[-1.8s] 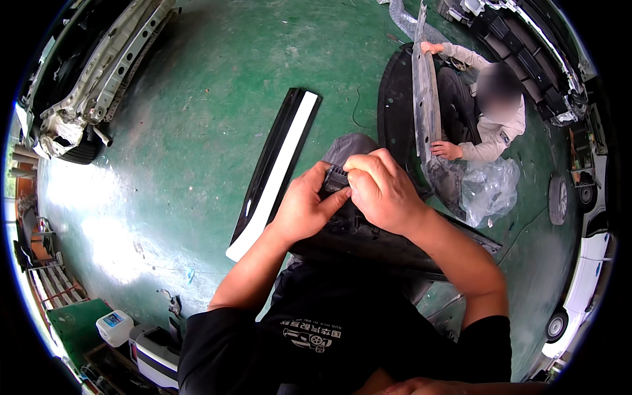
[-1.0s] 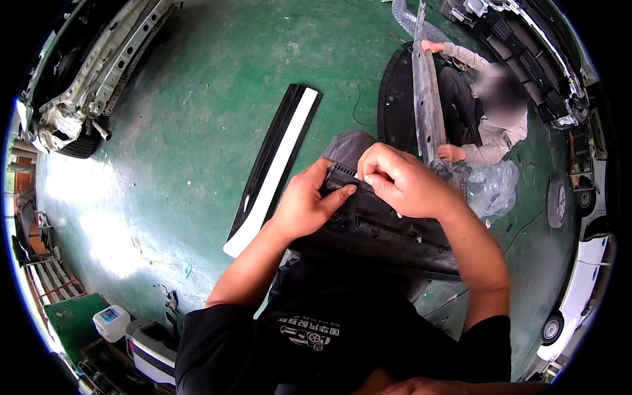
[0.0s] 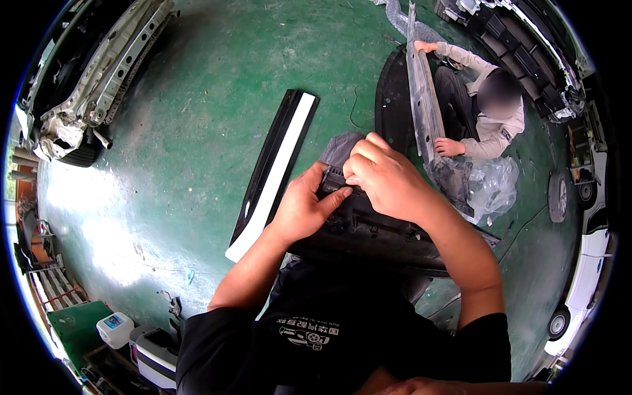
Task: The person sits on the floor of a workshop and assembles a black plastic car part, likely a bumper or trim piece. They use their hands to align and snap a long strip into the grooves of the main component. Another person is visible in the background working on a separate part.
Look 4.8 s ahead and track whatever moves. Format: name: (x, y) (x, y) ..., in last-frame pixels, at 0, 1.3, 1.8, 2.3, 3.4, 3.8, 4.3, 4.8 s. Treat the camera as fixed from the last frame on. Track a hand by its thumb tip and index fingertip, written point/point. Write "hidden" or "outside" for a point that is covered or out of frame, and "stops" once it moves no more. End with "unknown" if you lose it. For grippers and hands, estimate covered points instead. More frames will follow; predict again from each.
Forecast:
long black plastic trim panel: (380, 235) (385, 227) (381, 233) (400, 246) stops
right hand: (357, 180)/(356, 177) (385, 180)/(388, 178) (372, 194)/(376, 192) (368, 196)/(373, 195) (368, 196)/(376, 186) (373, 197)/(379, 187) (380, 196)/(380, 190) (386, 200)/(382, 190)

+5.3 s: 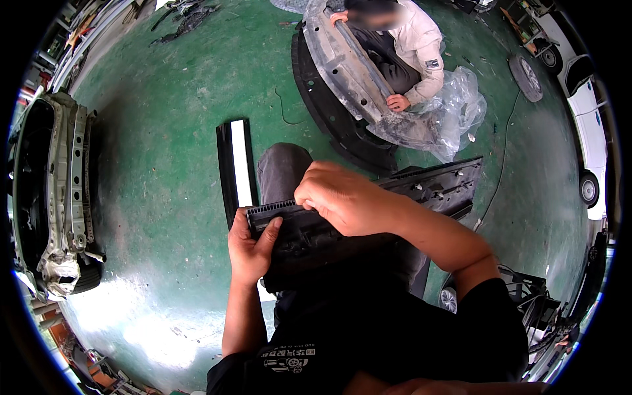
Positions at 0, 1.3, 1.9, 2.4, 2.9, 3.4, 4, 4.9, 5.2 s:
long black plastic trim panel: (363, 237) (352, 230) (349, 235) (353, 228) (358, 226) (357, 232) (360, 235) (362, 225) (359, 228)
right hand: (315, 205)/(309, 203) (339, 201)/(329, 190) (320, 206)/(320, 203) (327, 205)/(331, 202) (344, 190)/(349, 187) (327, 205)/(317, 196) (322, 213)/(320, 208) (367, 180)/(365, 172) (351, 203)/(353, 192)

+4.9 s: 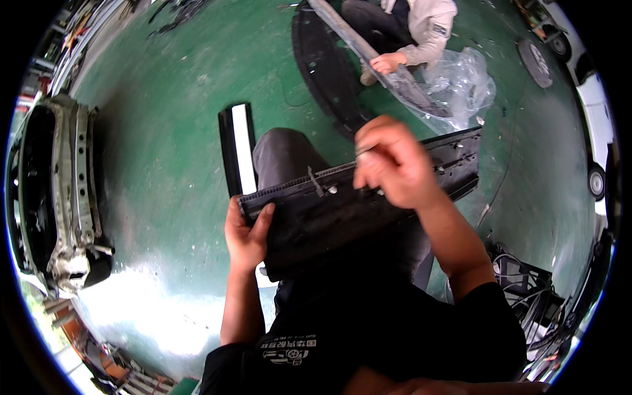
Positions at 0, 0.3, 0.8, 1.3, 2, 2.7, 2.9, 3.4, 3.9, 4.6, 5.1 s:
long black plastic trim panel: (359, 207) (355, 210) (355, 212) (354, 215) (364, 226) (361, 219) (362, 210) (368, 208) (366, 207) (365, 208) (385, 209)
left hand: (270, 205)/(259, 203) (274, 206)/(261, 205) (276, 209)/(263, 206) (281, 204)/(267, 199) (274, 208)/(262, 205) (280, 203)/(267, 201) (278, 206)/(266, 206) (271, 207)/(259, 202) (282, 193)/(263, 161) (281, 120)/(273, 101) (370, 182)/(377, 164)
right hand: (359, 158)/(355, 149) (344, 184)/(346, 172) (331, 183)/(332, 175) (329, 175)/(334, 171) (325, 186)/(332, 183) (343, 182)/(345, 182) (363, 180)/(363, 168) (405, 146)/(416, 147) (403, 145)/(398, 136) (401, 146)/(397, 139) (402, 152)/(397, 139)

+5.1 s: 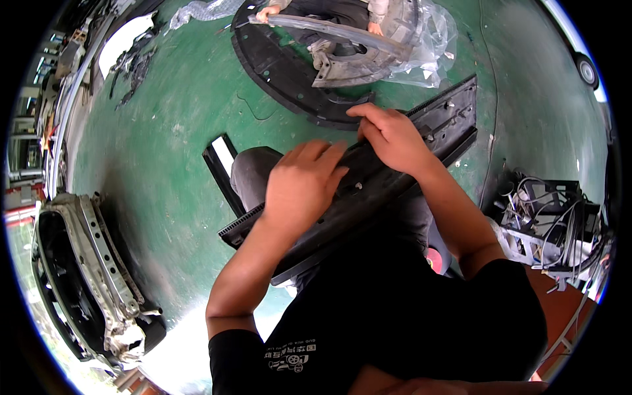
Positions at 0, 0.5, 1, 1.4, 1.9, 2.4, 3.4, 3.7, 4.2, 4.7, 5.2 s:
long black plastic trim panel: (367, 188) (373, 176) (372, 178) (370, 180) (369, 182) (368, 184) (366, 186) (359, 181) (362, 181) (355, 180) (362, 190)
left hand: (338, 169)/(337, 149) (343, 150)/(351, 139) (339, 147)/(346, 139) (331, 155)/(337, 149) (335, 148)/(339, 145) (331, 150)/(332, 144) (326, 167)/(331, 160) (329, 155)/(332, 147) (330, 160)/(331, 153) (331, 155)/(325, 152) (320, 165)/(324, 157)
right hand: (363, 125)/(352, 114) (351, 119)/(347, 111) (354, 124)/(347, 114) (353, 127)/(346, 115) (349, 129)/(342, 119) (346, 131)/(339, 122) (345, 131)/(341, 126) (349, 131)/(343, 127) (354, 126)/(346, 123) (350, 128)/(342, 123) (345, 138)/(339, 132)

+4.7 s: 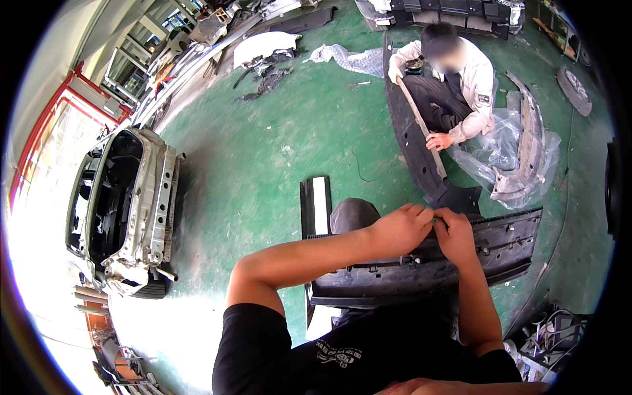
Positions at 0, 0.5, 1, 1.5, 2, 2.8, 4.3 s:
long black plastic trim panel: (425, 261) (427, 269) (427, 266) (420, 270) (412, 272) (406, 273) (403, 274)
left hand: (416, 235)/(413, 232) (407, 239)/(413, 234) (378, 207)/(373, 208) (382, 256)/(373, 247) (380, 274)/(370, 259) (377, 266)/(364, 264) (376, 270)/(364, 266)
right hand: (437, 220)/(433, 215) (432, 226)/(429, 220) (431, 227)/(428, 222) (414, 249)/(416, 237) (415, 250)/(413, 244) (415, 259)/(417, 255) (406, 259)/(407, 255)

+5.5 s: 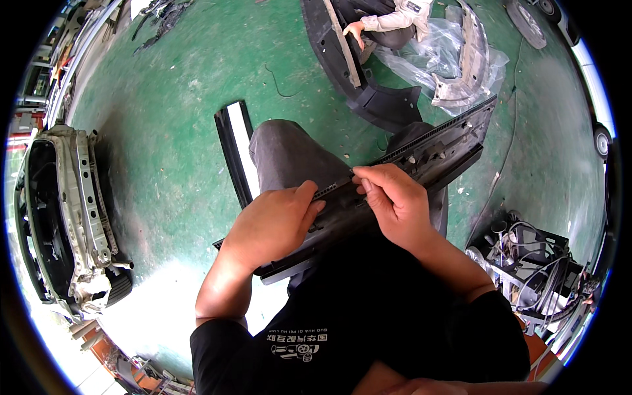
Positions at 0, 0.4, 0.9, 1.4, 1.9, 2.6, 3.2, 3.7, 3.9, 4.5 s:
long black plastic trim panel: (360, 205) (362, 204) (358, 208) (357, 208) (355, 210) (372, 193) stops
left hand: (320, 204)/(303, 202) (321, 206)/(304, 201) (322, 209)/(304, 203) (321, 210)/(304, 205) (317, 209)/(305, 202) (327, 189)/(336, 169) (321, 173)/(330, 169) (313, 168)/(327, 159) (314, 169)/(326, 163) (315, 168)/(326, 166)
right hand: (362, 183)/(358, 171) (376, 158)/(375, 145) (351, 188)/(349, 173) (352, 186)/(353, 182) (348, 198)/(353, 193) (387, 134)/(390, 123) (374, 125)/(376, 126) (371, 127)/(372, 125) (369, 127)/(371, 126) (375, 129)/(377, 129)

